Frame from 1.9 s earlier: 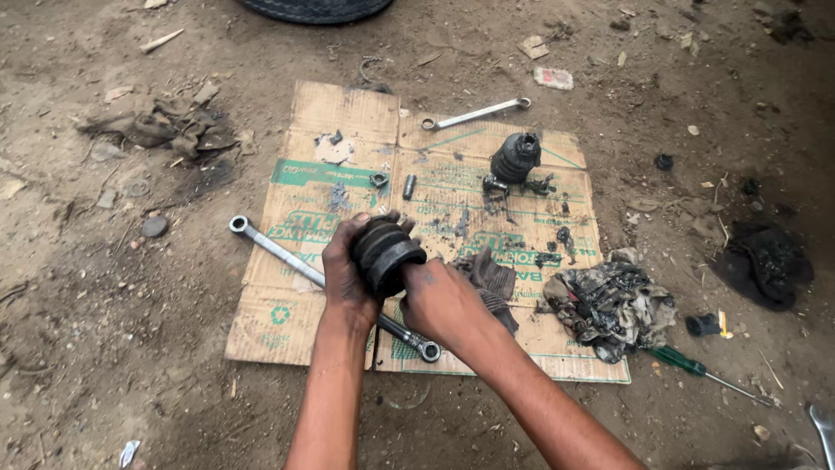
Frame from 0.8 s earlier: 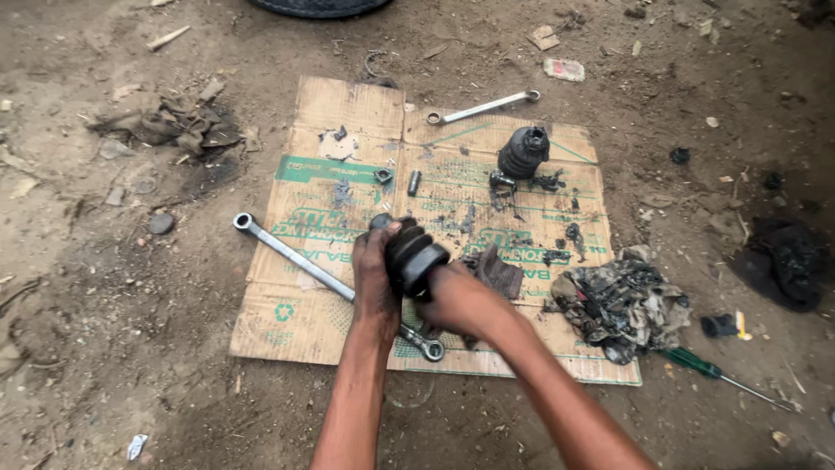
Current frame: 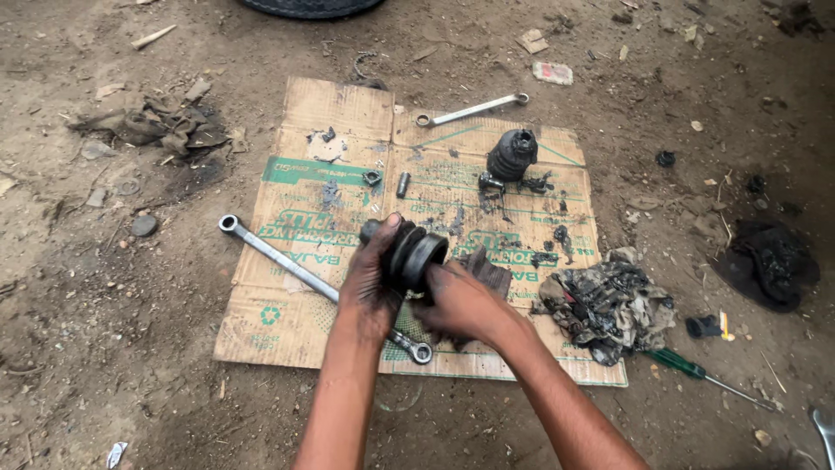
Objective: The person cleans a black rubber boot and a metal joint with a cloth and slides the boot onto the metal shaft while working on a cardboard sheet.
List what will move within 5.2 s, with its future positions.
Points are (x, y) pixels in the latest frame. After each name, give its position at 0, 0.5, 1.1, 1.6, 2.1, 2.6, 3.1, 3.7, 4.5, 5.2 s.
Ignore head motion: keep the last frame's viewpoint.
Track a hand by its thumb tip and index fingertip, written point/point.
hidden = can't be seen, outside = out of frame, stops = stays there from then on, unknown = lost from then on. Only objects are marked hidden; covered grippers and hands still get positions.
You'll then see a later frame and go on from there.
black ribbed rubber boot: (411, 256) (402, 256) (410, 259) (366, 232) (366, 234) (384, 235) (381, 244) (393, 254) (379, 243) (402, 258)
left hand: (392, 220)/(397, 221) (392, 221)/(392, 222) (417, 219)/(402, 221) (325, 204)/(348, 193) (318, 216)/(352, 198) (346, 213)/(380, 201) (340, 217)/(380, 206) (363, 215)/(377, 215) (351, 211)/(375, 200) (405, 235)/(392, 203)
right hand: (422, 306)/(426, 292) (393, 322)/(397, 304) (406, 317)/(412, 294) (396, 325)/(391, 249) (548, 250)/(544, 236) (562, 296)/(565, 269) (440, 285)/(399, 247) (402, 307)/(398, 280) (396, 318)/(403, 262) (416, 298)/(408, 304)

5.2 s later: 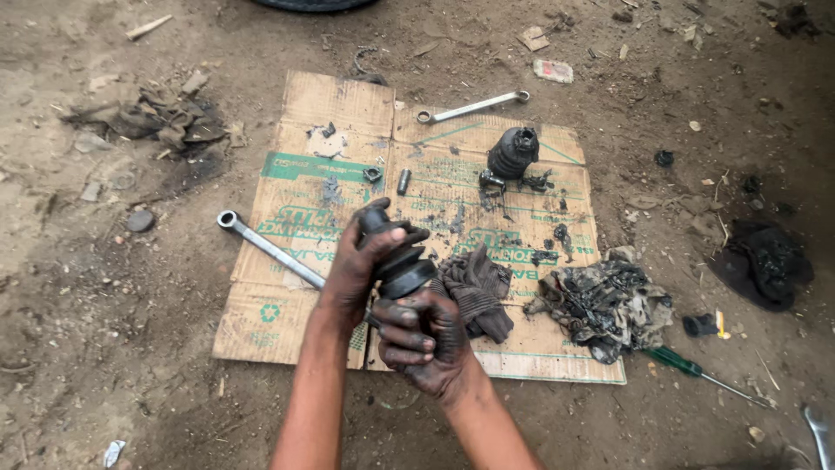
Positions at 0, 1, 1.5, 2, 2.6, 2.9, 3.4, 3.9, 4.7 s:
black ribbed rubber boot: (395, 257) (323, 217) (325, 244) stops
dark grey striped cloth: (476, 290) (476, 290) (476, 290) (489, 290) (473, 293) (474, 299) (458, 293) (441, 310) (443, 310)
left hand: (398, 234)/(385, 201) (373, 219)/(291, 179) (465, 262)/(423, 248) (472, 296)/(458, 265) (473, 259)/(458, 258) (456, 250)/(461, 259) (434, 249)/(432, 260) (427, 285)/(409, 273) (430, 276)/(403, 263)
right hand: (411, 298)/(402, 304) (593, 295)/(627, 294) (581, 319)/(606, 324) (675, 292)/(677, 289) (538, 300)/(534, 280) (523, 295)/(504, 272) (500, 293)/(484, 267) (503, 294)/(467, 268) (610, 291)/(620, 280)

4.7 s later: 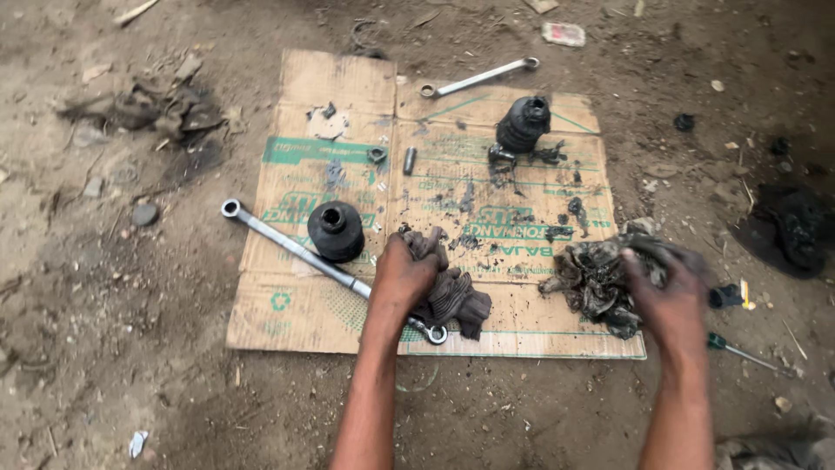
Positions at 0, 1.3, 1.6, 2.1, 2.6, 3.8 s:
dark grey striped cloth: (450, 290) (467, 264) (496, 229) (518, 239) (454, 247) (424, 251)
left hand: (435, 256)/(407, 244) (480, 237)/(479, 213) (440, 283)/(417, 254) (432, 222)/(419, 211) (452, 212)/(463, 213) (430, 201)/(429, 225)
right hand: (620, 261)/(630, 249) (513, 237)/(510, 217) (570, 217)/(562, 189) (618, 197)/(630, 159) (448, 286)/(459, 253) (429, 308)/(437, 260)

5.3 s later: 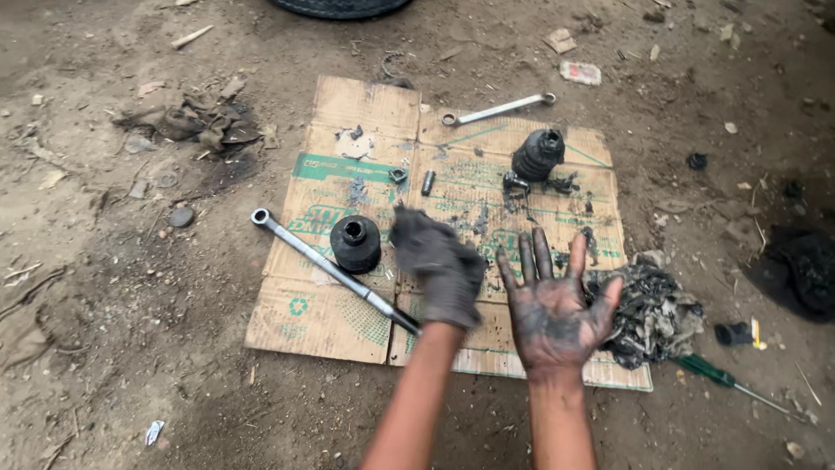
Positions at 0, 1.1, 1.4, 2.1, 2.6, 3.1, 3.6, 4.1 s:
dark grey striped cloth: (437, 264) (546, 260) (505, 277) (441, 262) (469, 236) (551, 269) (434, 262) (458, 246)
left hand: (433, 230)/(438, 229) (504, 259)/(542, 251) (413, 235)/(470, 204) (390, 197)/(424, 206) (411, 216)/(469, 216) (388, 212)/(485, 206) (362, 236)/(422, 214) (391, 226)/(474, 222)
right hand: (628, 280)/(580, 233) (556, 224)/(536, 230) (497, 255)/(497, 224) (458, 277)/(455, 262) (451, 277)/(444, 237) (589, 228)/(583, 211) (418, 259)/(412, 225) (446, 234)/(453, 233)

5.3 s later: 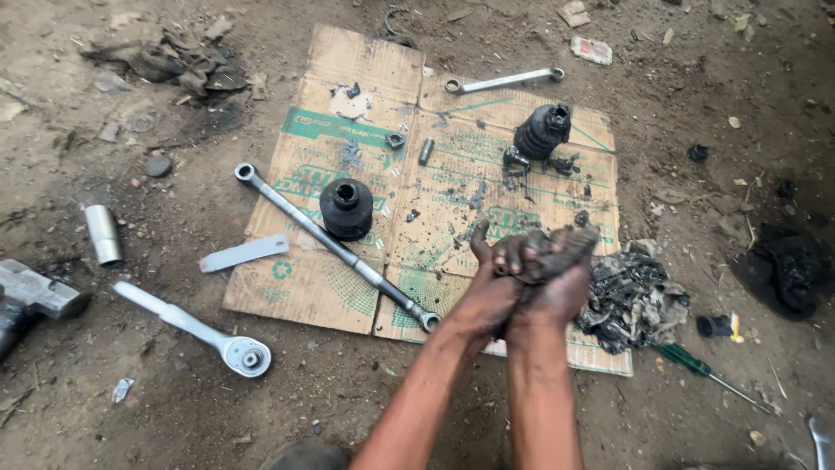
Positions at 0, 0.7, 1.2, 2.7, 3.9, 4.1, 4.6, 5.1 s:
black ribbed rubber boot: (346, 208) (346, 208) (346, 208) (352, 207) (511, 224) (519, 223) (509, 231) (509, 226)
dark grey striped cloth: (535, 256) (472, 197) (491, 206) (509, 245) (511, 246) (535, 254) (533, 234) (562, 248)
left hand: (545, 265)/(518, 235) (482, 179)/(470, 178) (433, 175)/(514, 185) (379, 235)/(320, 197) (496, 206)/(522, 199) (488, 214)/(511, 194) (479, 246)/(512, 201) (491, 248)/(499, 201)
right hand: (595, 239)/(552, 254) (552, 240)/(478, 214) (481, 210)/(476, 200) (542, 233)/(516, 227) (522, 213)/(505, 230) (558, 221)/(538, 214) (541, 217)/(534, 233) (605, 240)/(586, 225)

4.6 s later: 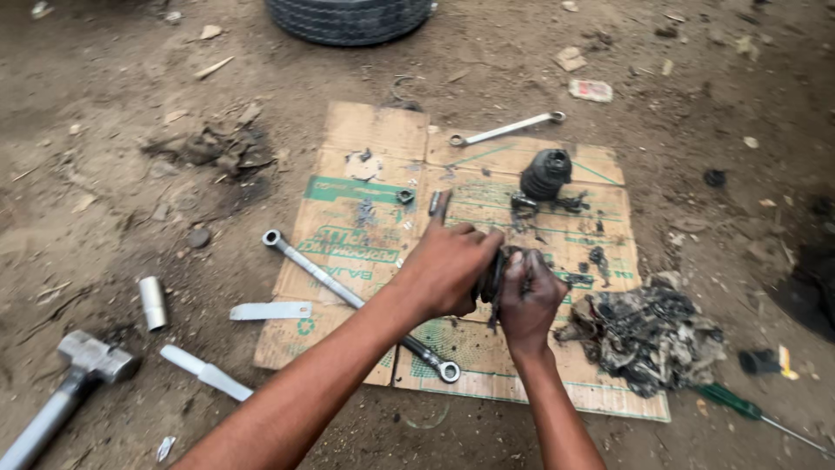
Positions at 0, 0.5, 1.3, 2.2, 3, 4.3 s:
black ribbed rubber boot: (488, 272) (484, 267) (459, 284) (447, 250) (410, 219) (436, 195)
dark grey striped cloth: (515, 272) (545, 283) (490, 274) (471, 288) (433, 311) (439, 338)
left hand: (460, 289)/(487, 242) (470, 290)/(468, 245) (441, 293)/(434, 266) (437, 242)/(449, 221) (419, 189)/(415, 192) (438, 175)/(469, 164)
right hand: (519, 254)/(517, 270) (586, 272)/(566, 258) (468, 257)/(482, 259) (473, 254)/(484, 245) (428, 288)/(432, 274) (444, 317)/(424, 304)

